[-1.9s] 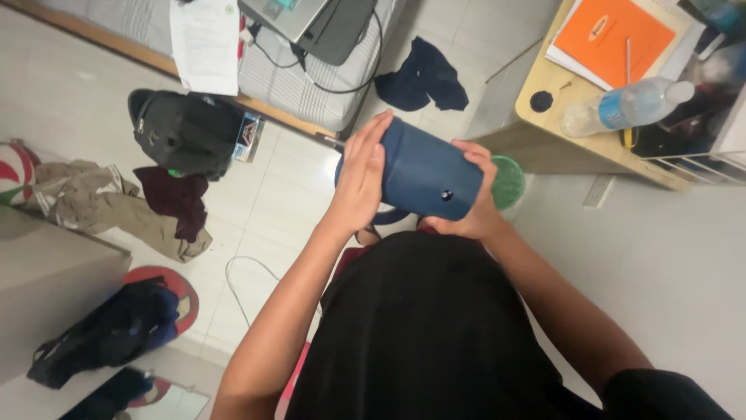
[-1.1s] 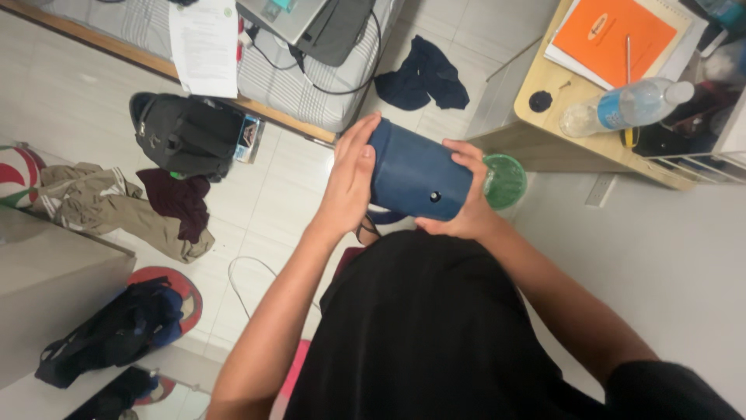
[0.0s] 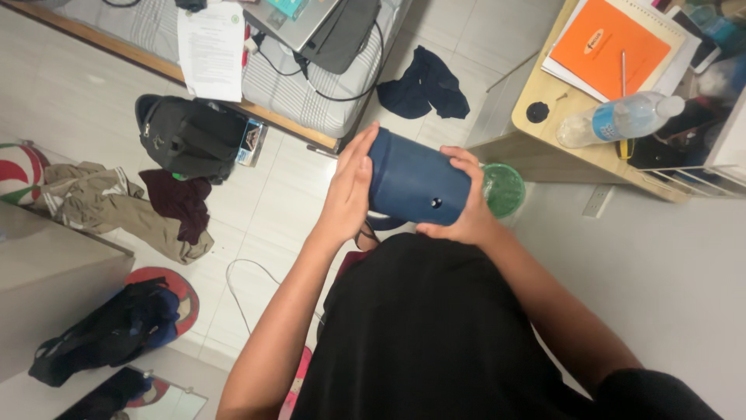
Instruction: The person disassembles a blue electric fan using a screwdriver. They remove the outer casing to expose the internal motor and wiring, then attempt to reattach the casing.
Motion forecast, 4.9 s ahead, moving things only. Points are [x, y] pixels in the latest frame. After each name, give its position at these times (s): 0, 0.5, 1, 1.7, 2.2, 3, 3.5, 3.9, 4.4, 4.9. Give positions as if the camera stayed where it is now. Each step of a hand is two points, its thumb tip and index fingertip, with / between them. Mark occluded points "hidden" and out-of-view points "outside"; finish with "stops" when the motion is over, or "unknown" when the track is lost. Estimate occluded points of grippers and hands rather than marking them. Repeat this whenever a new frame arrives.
blue plastic motor casing: [422, 180] [419, 185] [441, 175] [465, 167] [474, 160] [448, 152] [445, 154] [449, 157] [444, 198] [399, 183]
blue stand fan with motor head: [375, 157] [362, 171] [384, 154] [398, 148] [408, 153] [393, 151] [395, 153] [395, 152] [400, 148] [353, 145]
left hand: [366, 160]/[377, 132] [314, 172]/[344, 154] [354, 182]/[358, 173] [349, 178]/[349, 164] [352, 181]/[352, 166] [350, 180]/[323, 133] [353, 198]/[326, 129] [351, 193]/[323, 128] [356, 180]/[341, 130] [354, 170]/[342, 124]
right hand: [419, 228]/[455, 162] [422, 230]/[454, 156] [436, 224]/[474, 148] [445, 211]/[486, 127] [448, 209]/[490, 127] [419, 205]/[458, 118] [415, 192]/[445, 140] [414, 203]/[447, 141] [413, 233]/[483, 172] [391, 237]/[439, 167]

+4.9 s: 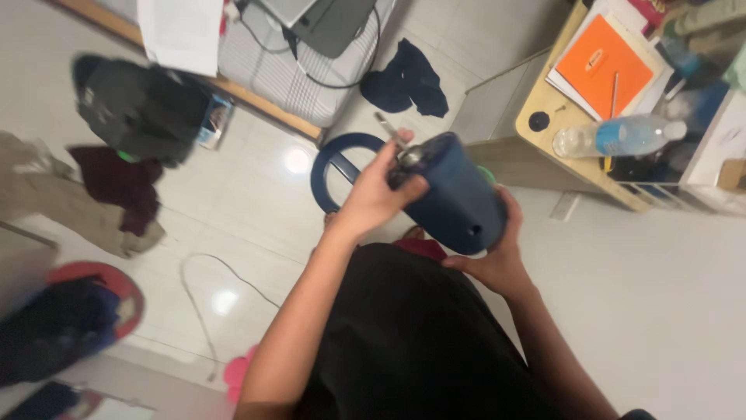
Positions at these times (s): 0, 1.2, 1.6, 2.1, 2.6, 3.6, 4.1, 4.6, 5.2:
blue plastic motor casing: [458, 204] [433, 194] [433, 194] [461, 208] [518, 242] [537, 246] [532, 238] [517, 240] [502, 229]
blue stand fan with motor head: [420, 161] [413, 160] [411, 159] [411, 168] [464, 163] stops
left hand: [423, 190]/[404, 134] [385, 155]/[375, 127] [384, 155]/[375, 126] [367, 153]/[347, 126] [526, 297]/[526, 270] [514, 286]/[521, 266] [548, 362]/[507, 208] [542, 299]/[441, 182] [454, 251]/[419, 194]
right hand: [447, 262]/[505, 191] [424, 243]/[472, 184] [427, 244]/[474, 183] [465, 264]/[499, 196] [530, 297]/[553, 225] [549, 303]/[577, 233] [558, 304]/[534, 225] [530, 319]/[526, 219] [504, 291]/[542, 215]

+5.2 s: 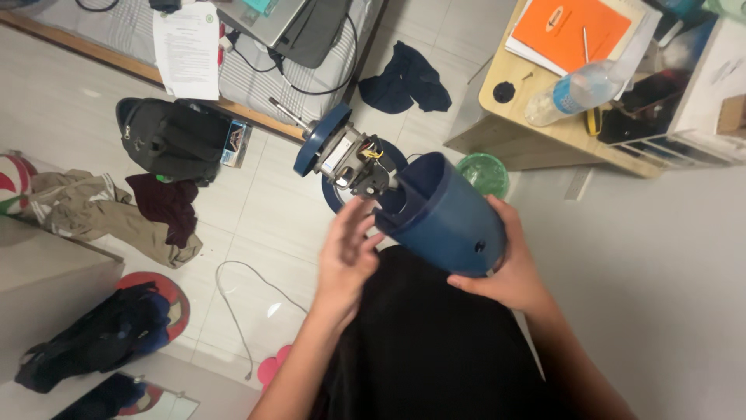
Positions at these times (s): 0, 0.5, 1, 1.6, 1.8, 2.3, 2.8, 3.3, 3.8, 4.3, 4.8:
blue plastic motor casing: [446, 218] [385, 207] [371, 201] [372, 196] [373, 198] [373, 199] [374, 197] [377, 197] [376, 198] [372, 194] [368, 185]
blue stand fan with motor head: [343, 153] [343, 153] [322, 177] [326, 181] [326, 181] [327, 181] [328, 178] [330, 178] [329, 179] [326, 175] [318, 180]
left hand: [372, 245]/[351, 196] [206, 136]/[243, 124] [300, 138]/[327, 148] [313, 144]/[335, 149] [314, 146]/[337, 153] [316, 145]/[339, 155] [312, 145]/[335, 153] [311, 144]/[337, 155] [311, 146]/[337, 154] [310, 145]/[334, 151] [298, 145]/[327, 153]
right hand: [453, 281]/[488, 199] [394, 262]/[421, 196] [377, 253]/[410, 194] [376, 246]/[408, 188] [376, 248]/[408, 190] [375, 248]/[413, 190] [376, 246]/[412, 189] [378, 248]/[416, 194] [376, 246]/[412, 190] [371, 242]/[408, 185] [370, 236]/[404, 171]

